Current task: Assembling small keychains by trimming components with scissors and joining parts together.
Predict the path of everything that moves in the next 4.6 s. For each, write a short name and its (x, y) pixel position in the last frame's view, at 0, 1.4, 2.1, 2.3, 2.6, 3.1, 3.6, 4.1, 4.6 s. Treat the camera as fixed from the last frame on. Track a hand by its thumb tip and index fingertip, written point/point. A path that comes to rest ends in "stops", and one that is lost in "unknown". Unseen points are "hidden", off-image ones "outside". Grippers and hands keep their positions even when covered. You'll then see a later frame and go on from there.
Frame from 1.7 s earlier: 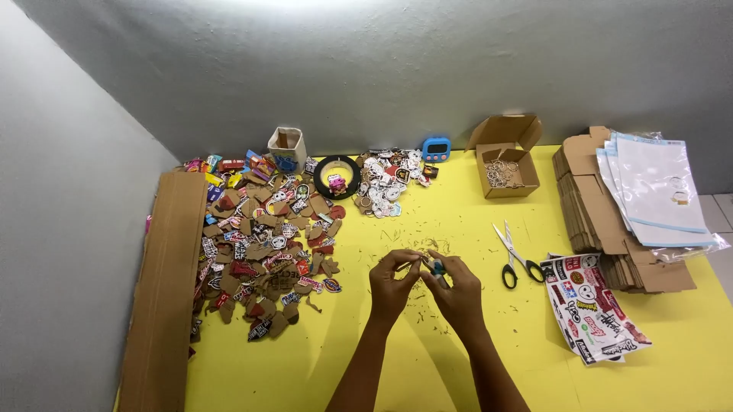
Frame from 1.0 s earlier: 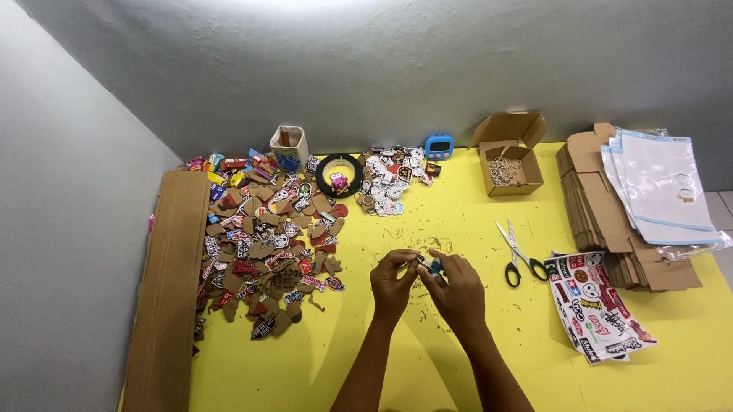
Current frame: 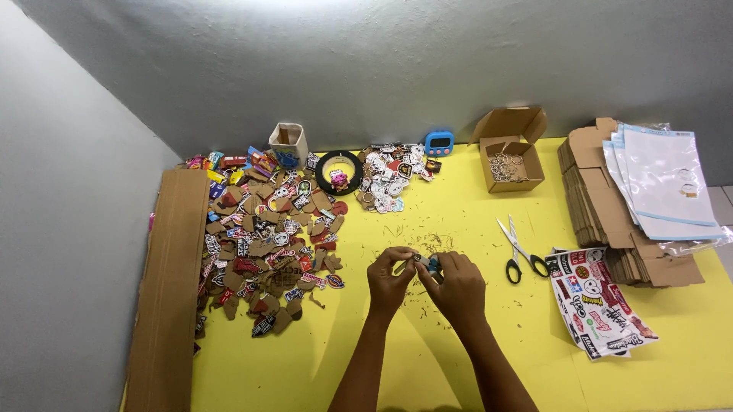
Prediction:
teal-handled cutting pliers: (433, 264) (453, 260) (451, 263) (444, 268) (443, 268) (441, 267) (439, 266) (452, 266) (446, 259)
left hand: (416, 260)/(411, 260) (424, 265)/(424, 263) (425, 260)/(427, 258) (426, 262)/(425, 260) (425, 263)/(424, 260) (419, 262)/(418, 261) (418, 262)/(416, 260) (427, 268)/(423, 265) (426, 266)/(425, 259)
right hand: (417, 267)/(436, 262) (425, 262)/(437, 267) (432, 264)/(434, 256) (428, 271)/(436, 245) (427, 270)/(439, 239) (425, 269)/(436, 241) (425, 270)/(433, 244) (424, 268)/(432, 262) (425, 260)/(429, 256)

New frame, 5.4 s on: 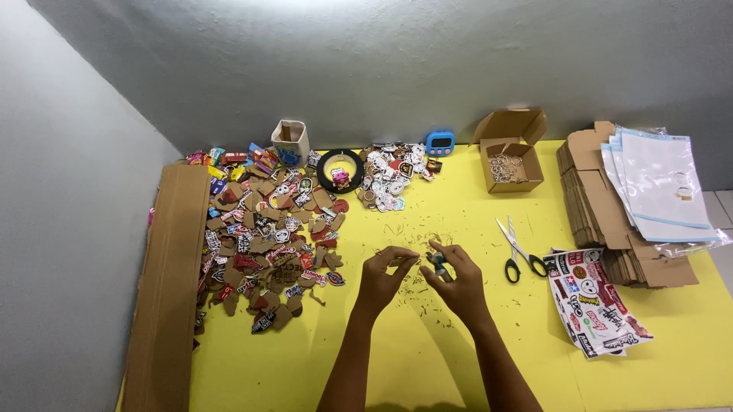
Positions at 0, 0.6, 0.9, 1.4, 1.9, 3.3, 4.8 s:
right hand: (423, 269)/(430, 244) (422, 272)/(435, 240) (421, 270)/(433, 239) (423, 271)/(432, 241) (419, 274)/(429, 247) (431, 270)/(434, 242) (426, 276)/(423, 262)

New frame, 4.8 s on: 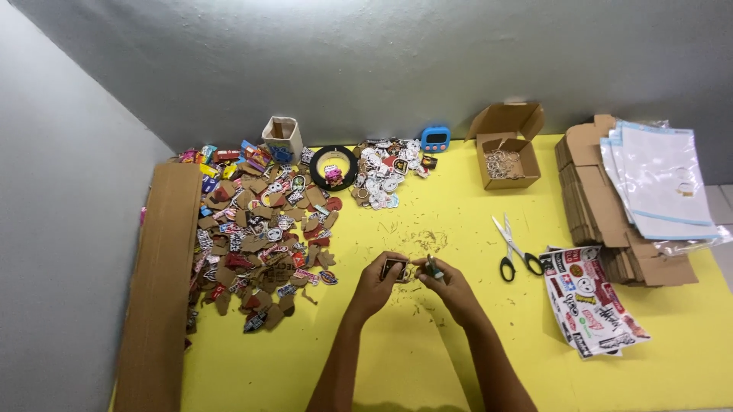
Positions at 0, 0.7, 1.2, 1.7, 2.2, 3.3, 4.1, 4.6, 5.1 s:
teal-handled cutting pliers: (432, 269) (454, 259) stops
dark printed cardboard sticker piece: (396, 270) (380, 193) stops
left hand: (400, 263)/(407, 261) (373, 216)/(363, 202) (374, 245)/(370, 233) (347, 253)/(347, 247) (288, 269)/(292, 262) (305, 265)/(301, 262) (296, 237)/(295, 224) (243, 242)/(243, 242) (267, 239)/(253, 218)
right hand: (417, 276)/(414, 261) (439, 262)/(464, 245) (447, 260)/(474, 243) (450, 260)/(467, 245) (451, 259)/(462, 249) (450, 260)/(460, 253) stops

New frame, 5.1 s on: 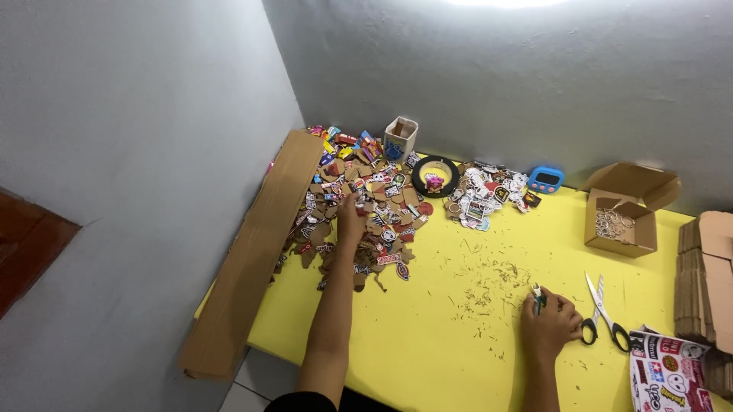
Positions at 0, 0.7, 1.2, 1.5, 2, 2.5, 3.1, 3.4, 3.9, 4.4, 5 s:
rounded cardboard sticker piece: hidden hidden hidden hidden hidden hidden (358, 208) (370, 215) (419, 228) (486, 228) (486, 228)
left hand: (365, 215)/(360, 194) (367, 237)/(375, 227) (338, 212)/(341, 211) (353, 226)/(349, 212) (334, 206)/(334, 210) (353, 208)/(350, 208) (368, 208)/(370, 203) (380, 215)/(382, 212) (418, 229)/(416, 226) (435, 221)/(434, 213) (333, 221)/(332, 216)

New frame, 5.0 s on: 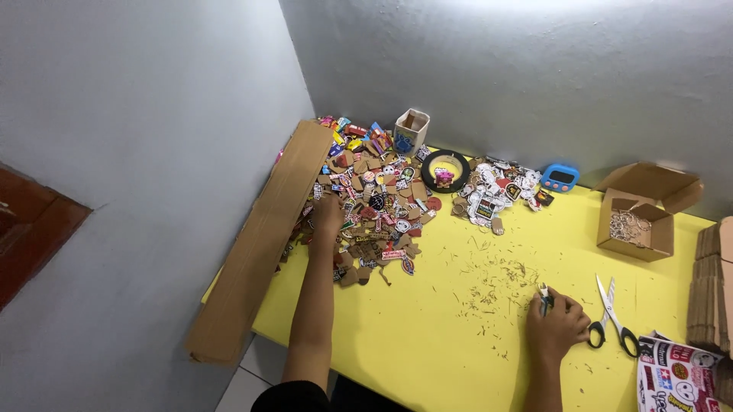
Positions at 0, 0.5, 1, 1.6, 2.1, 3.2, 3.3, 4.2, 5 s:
teal-handled cutting pliers: (546, 300) (547, 300) (551, 302) (576, 311) stops
black-handled scissors: (609, 314) (609, 314) (609, 314) (609, 314) (614, 320) (491, 294) (494, 293) (496, 295) (492, 301)
black-and-white cardboard sticker piece: hidden hidden (362, 202) (441, 246) (453, 257) (481, 270) stops
left hand: (343, 212)/(342, 207) (354, 217)/(348, 206) (364, 209)/(362, 207) (440, 254)/(441, 244) (453, 265)/(448, 254) (479, 268)/(474, 265) (480, 269)/(475, 266) (481, 270)/(476, 265) (480, 267)/(483, 257)
right hand: (538, 297)/(548, 293) (539, 297)/(548, 293) (536, 299)/(550, 294) (554, 303)/(569, 302) (606, 344)/(632, 332) (482, 309)/(475, 286) (485, 309)/(474, 288) (479, 311)/(477, 291) (476, 316)/(477, 289)

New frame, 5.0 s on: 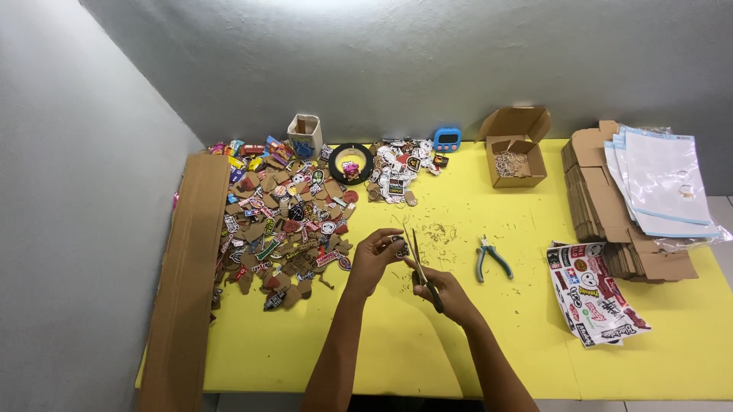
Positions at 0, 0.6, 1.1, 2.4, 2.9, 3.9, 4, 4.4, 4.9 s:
black-and-white cardboard sticker piece: (401, 246) (405, 245) (406, 245) (408, 243) (409, 244) (408, 242) (408, 241) (412, 242) (416, 244)
right hand: (411, 288)/(406, 263) (414, 281)/(406, 283) (412, 282)/(402, 275) (414, 279)/(404, 271) (416, 279)/(408, 278) (420, 284)/(413, 264) (422, 285)/(415, 266) (421, 284)/(409, 269) (420, 283)/(409, 273)

